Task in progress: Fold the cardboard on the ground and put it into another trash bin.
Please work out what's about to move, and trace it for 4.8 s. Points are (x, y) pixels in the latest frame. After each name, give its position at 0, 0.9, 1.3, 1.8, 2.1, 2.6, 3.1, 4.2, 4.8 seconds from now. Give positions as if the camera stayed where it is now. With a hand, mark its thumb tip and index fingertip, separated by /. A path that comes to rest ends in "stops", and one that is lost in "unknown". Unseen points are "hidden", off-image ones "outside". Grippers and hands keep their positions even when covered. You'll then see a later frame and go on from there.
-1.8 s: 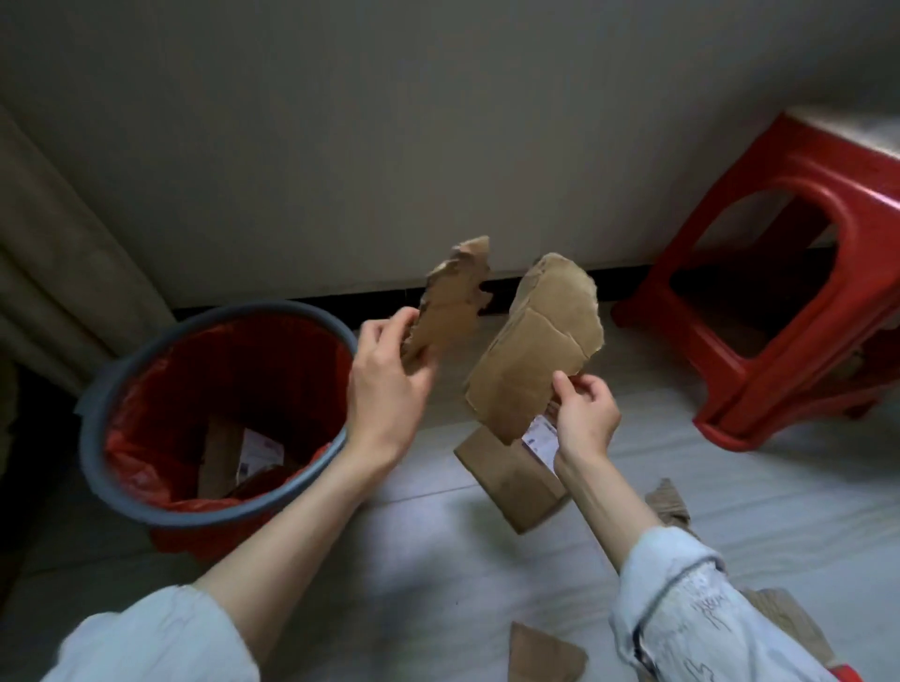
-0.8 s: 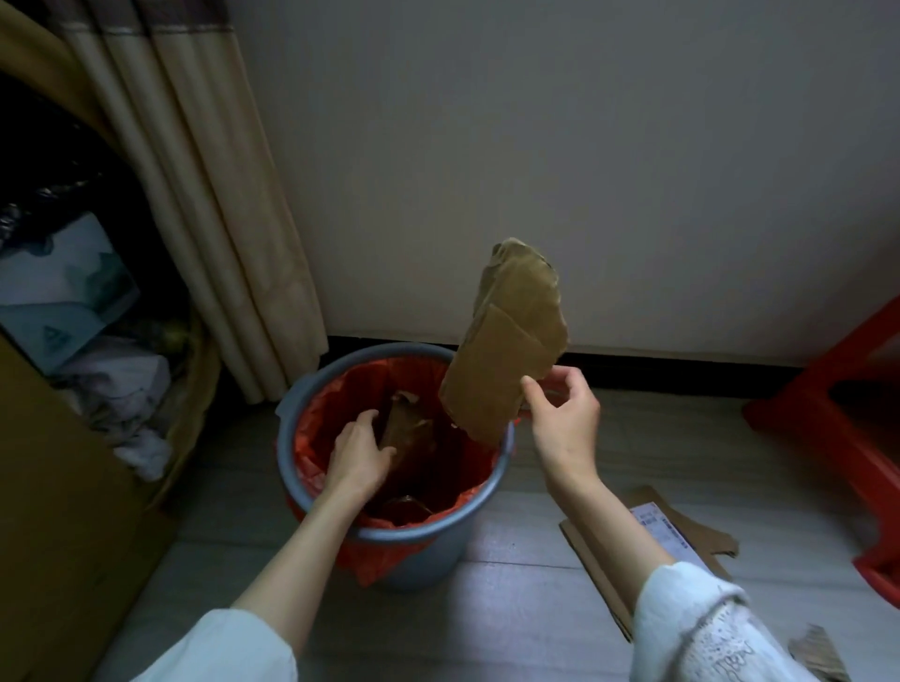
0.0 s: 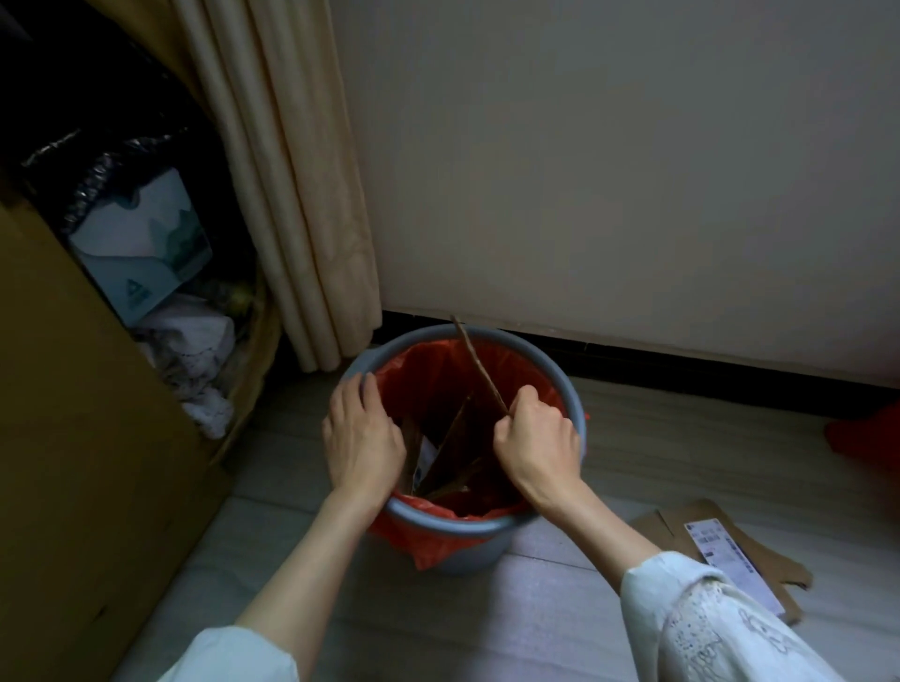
large creased cardboard piece: (485, 377) (489, 382) (497, 373) (465, 401) (456, 423) (435, 466) (417, 461) stops
small pointed cardboard piece: outside outside outside outside outside outside outside outside (735, 628)
left hand: (387, 414)/(364, 366) (387, 415)/(365, 365) (385, 416)/(366, 367) (376, 411)/(350, 363) (359, 404)/(338, 359) (359, 404)/(349, 371) (591, 464)/(605, 420) outside (766, 630)/(751, 610)
right hand: (513, 410)/(516, 406) (491, 407)/(505, 407) (517, 374)/(521, 361) (505, 371)/(488, 367) (496, 389)/(477, 391) (464, 434)/(449, 409) (673, 464)/(643, 457) outside (832, 674)/(826, 671)

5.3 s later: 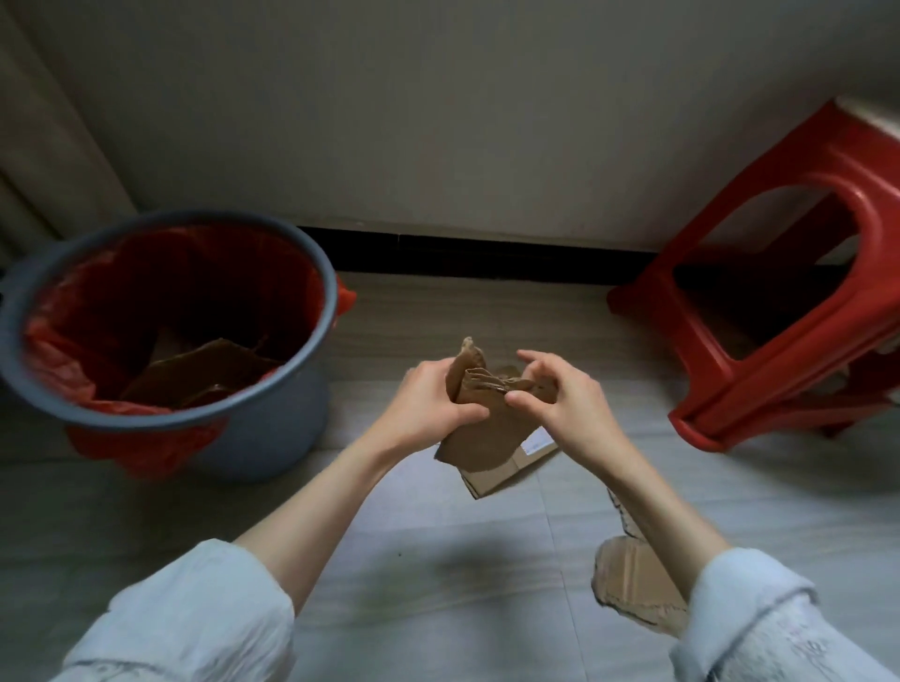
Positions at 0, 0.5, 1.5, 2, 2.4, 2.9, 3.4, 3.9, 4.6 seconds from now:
small pointed cardboard piece: (461, 371) (320, 195) (176, 285) (167, 365) (167, 365) hidden hidden hidden hidden
folded cardboard piece: (492, 422) (402, 250) (208, 213) (166, 228) (191, 321) (173, 351) (205, 351) stops
flattened cardboard box with shipping label: (509, 464) (509, 464) (509, 464) (509, 464) (509, 464) (509, 464) (509, 464) (509, 464) (450, 436)
small corrugated cardboard scrap: (623, 515) (623, 515) (623, 515) (623, 515) (623, 515) (623, 515) (623, 515) (623, 515) (596, 479)
left hand: (488, 408)/(488, 391) (342, 229)/(353, 199) (173, 300)/(182, 284) (76, 236)/(100, 220) (69, 286)/(16, 227) (60, 292)/(18, 233) (188, 254)/(188, 216) (481, 441)/(504, 403) (479, 481)/(512, 437)
right hand: (503, 393)/(515, 384) (429, 252)/(444, 245) (284, 218)/(306, 219) (234, 211)/(252, 201) (179, 292)/(188, 289) (235, 339)/(224, 308) (296, 241)/(292, 230) (598, 443)/(608, 409) (602, 496)/(606, 463)

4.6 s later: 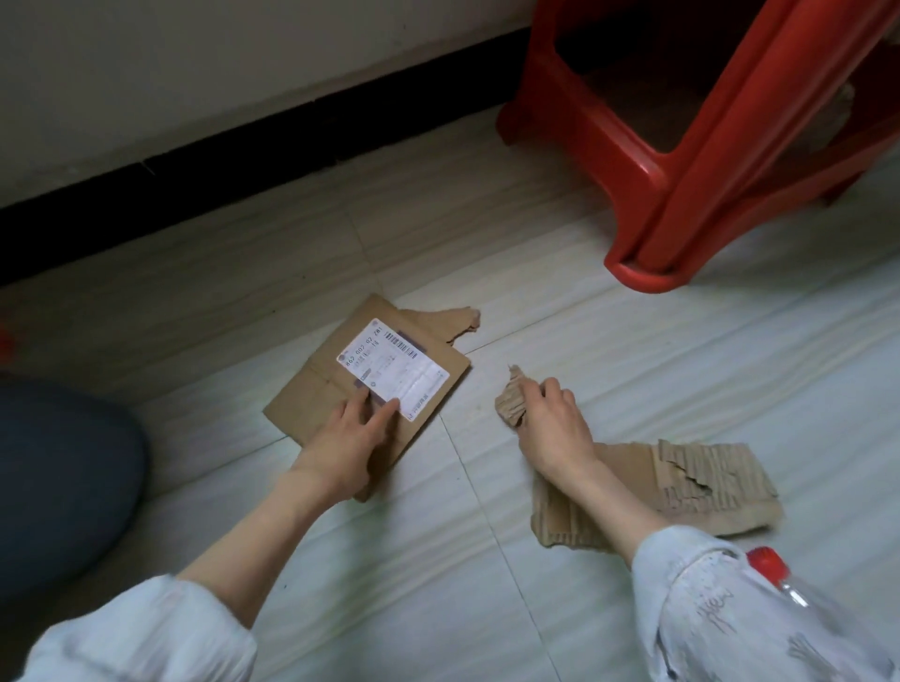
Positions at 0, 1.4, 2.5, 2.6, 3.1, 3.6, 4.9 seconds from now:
flattened cardboard box with shipping label: (368, 387) (261, 392) hidden outside outside outside hidden
small corrugated cardboard scrap: (515, 399) (397, 374) outside outside outside outside hidden
triangular torn cardboard piece: (447, 323) (447, 323) (447, 323) (447, 323) (447, 323) (447, 323) (392, 368)
long rounded corrugated cardboard piece: (658, 492) (658, 492) (658, 492) (658, 492) (658, 492) hidden (531, 475)
left hand: (362, 464)/(394, 389) (238, 401)/(227, 369) unknown
right hand: (526, 419)/(525, 372) (358, 374)/(376, 377) outside outside outside outside (457, 502)/(471, 460)

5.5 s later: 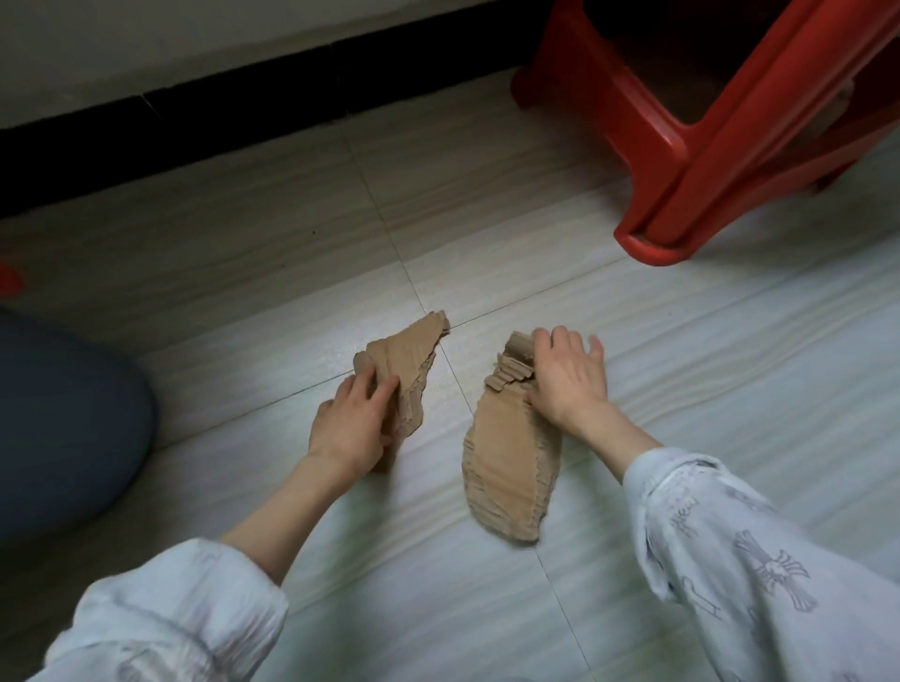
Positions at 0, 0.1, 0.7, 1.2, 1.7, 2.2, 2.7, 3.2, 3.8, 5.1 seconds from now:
triangular torn cardboard piece: (402, 373) (397, 376) (379, 397) (365, 461) (366, 459) (318, 400) (139, 212) outside outside hidden
long rounded corrugated cardboard piece: (513, 443) (523, 457) (544, 534) (497, 454) (479, 415) (487, 461) (320, 311) hidden hidden outside
left hand: (383, 433)/(394, 369) (387, 435)/(391, 373) (386, 448)/(378, 386) (341, 467)/(325, 426) (327, 469)/(297, 422) (299, 414)/(261, 393) (75, 234)/(63, 195) unknown
right hand: (540, 379)/(541, 330) (551, 381)/(536, 363) (497, 477)/(511, 428) (523, 418)/(509, 388) (487, 359)/(478, 304) (480, 390)/(502, 350) (405, 251)/(390, 226) unknown

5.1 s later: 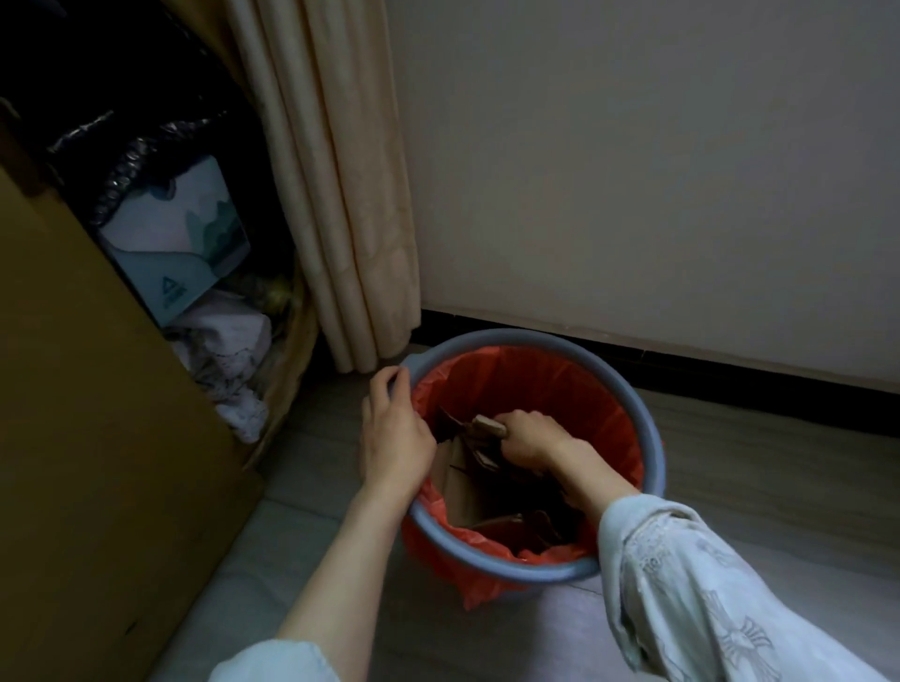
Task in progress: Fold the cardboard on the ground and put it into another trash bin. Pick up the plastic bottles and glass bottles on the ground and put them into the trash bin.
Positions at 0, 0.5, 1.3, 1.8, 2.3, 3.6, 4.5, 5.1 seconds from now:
long rounded corrugated cardboard piece: (492, 447) (475, 494) (462, 492) (435, 483) hidden hidden hidden hidden
plastic bottle with red cap: hidden hidden hidden hidden hidden hidden outside (513, 448)
plastic bottle with purple cap: hidden hidden hidden hidden hidden hidden outside (604, 379)
left hand: (409, 406)/(401, 355) (407, 411)/(398, 362) (408, 412)/(391, 358) (582, 360)/(598, 324) outside outside outside (480, 412)/(461, 392)
right hand: (501, 438)/(486, 429) (495, 503)/(484, 463) (484, 488)/(488, 491) (657, 440)/(629, 423) outside unknown

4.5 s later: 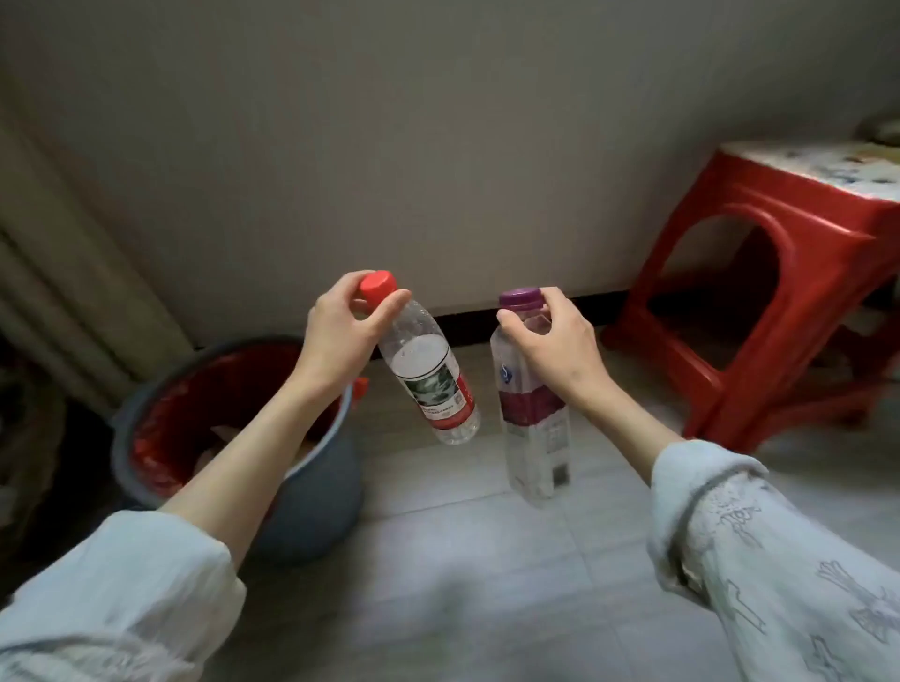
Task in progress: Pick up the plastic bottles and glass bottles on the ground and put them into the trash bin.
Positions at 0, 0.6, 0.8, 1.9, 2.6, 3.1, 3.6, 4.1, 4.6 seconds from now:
plastic bottle with red cap: (425, 366) (246, 421) (254, 433) (232, 448) stops
plastic bottle with purple cap: (532, 401) (214, 338) (202, 372) (219, 455) stops
left hand: (406, 290)/(393, 278) (135, 402)/(116, 394) (145, 425)/(126, 414) (70, 435)/(78, 390) unknown
right hand: (497, 311)/(510, 310) (143, 303)/(176, 267) (135, 364)/(150, 324) (168, 414)/(175, 407) unknown

